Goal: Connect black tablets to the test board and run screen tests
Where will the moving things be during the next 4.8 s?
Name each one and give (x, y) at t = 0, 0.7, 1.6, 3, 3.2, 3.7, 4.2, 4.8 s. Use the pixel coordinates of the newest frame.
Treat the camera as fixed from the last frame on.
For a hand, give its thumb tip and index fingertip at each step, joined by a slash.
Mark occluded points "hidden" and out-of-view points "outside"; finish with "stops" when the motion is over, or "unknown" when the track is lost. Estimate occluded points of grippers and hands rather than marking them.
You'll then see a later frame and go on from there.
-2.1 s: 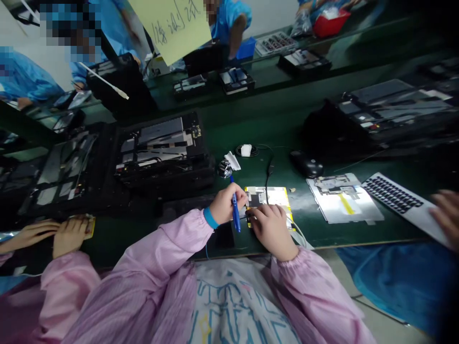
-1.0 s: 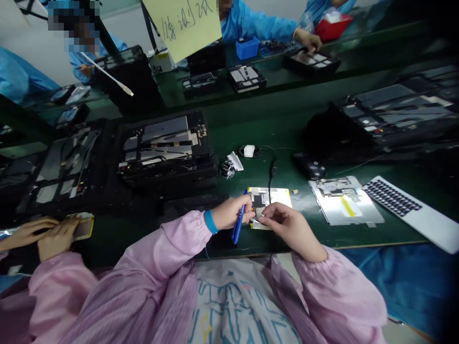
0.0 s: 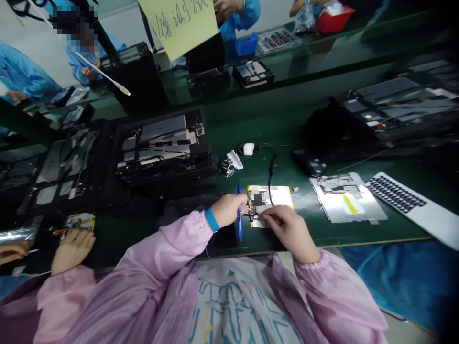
right hand: (264, 214)/(264, 215) (258, 219)/(255, 215) (257, 219)/(254, 214) (256, 218)/(254, 209) stops

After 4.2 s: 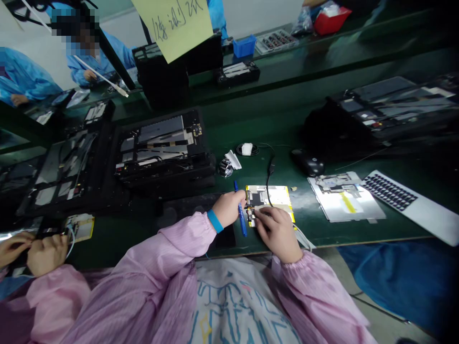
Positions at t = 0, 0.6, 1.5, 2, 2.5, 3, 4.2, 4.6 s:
blue pen: (240, 210) (241, 210) (242, 212) (244, 213) (190, 219) (153, 224) (144, 220) (147, 221)
left hand: (245, 201)/(242, 207) (243, 203)/(243, 207) (242, 203)/(244, 208) (244, 204)/(244, 208) (202, 206)/(196, 210) (159, 222)/(152, 222) (155, 208)/(149, 216) (155, 211)/(146, 216)
right hand: (257, 220)/(253, 213) (257, 219)/(253, 210) (255, 220)/(252, 209) (251, 220)/(252, 207) (252, 222)/(252, 207) (255, 210)/(260, 196) (241, 212)/(246, 197) (209, 226)/(212, 209)

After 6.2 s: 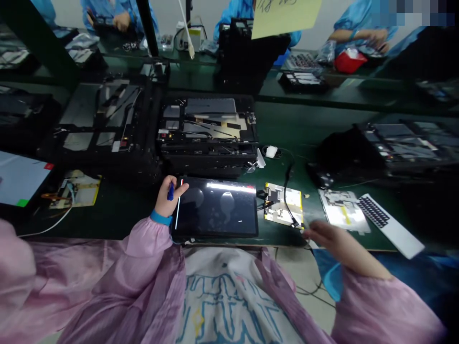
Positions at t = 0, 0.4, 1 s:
black tablet: (216, 207) (217, 209) (216, 217)
white USB cable: (303, 230) (355, 213) (281, 192)
left hand: (187, 185)/(175, 187) (186, 185)/(175, 188) (174, 180)/(175, 189)
right hand: (303, 229)/(310, 236) (388, 157)/(380, 161) (212, 188)/(212, 187)

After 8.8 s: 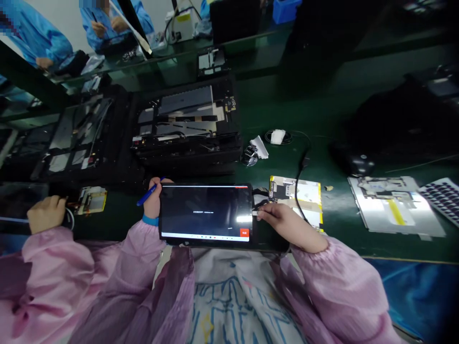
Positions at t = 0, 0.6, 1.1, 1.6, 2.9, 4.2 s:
white USB cable: (258, 213) (254, 220) (256, 225) (259, 223) (275, 212) (266, 215)
black cable: (299, 177) (299, 177) (299, 177) (299, 177) (277, 179) (274, 184)
right hand: (258, 211)/(259, 222) (255, 226)/(249, 218) (255, 229)/(252, 225) (259, 226)/(253, 220) (261, 213)/(270, 222) (256, 215)/(264, 215)

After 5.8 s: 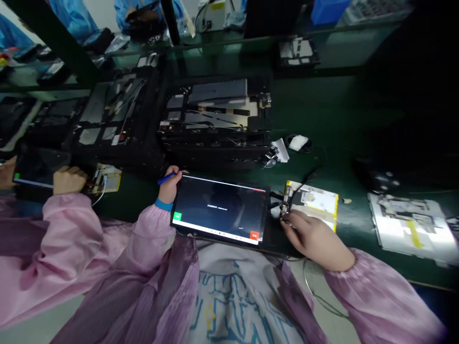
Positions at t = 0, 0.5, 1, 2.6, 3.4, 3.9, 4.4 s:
white USB cable: (288, 221) (359, 239) (350, 225) stops
black cable: (298, 187) (340, 180) (331, 187) stops
right hand: (283, 223)/(280, 225) (336, 175)/(341, 172) (220, 258)/(216, 225) (240, 244)/(267, 230) (237, 244)/(263, 222) stops

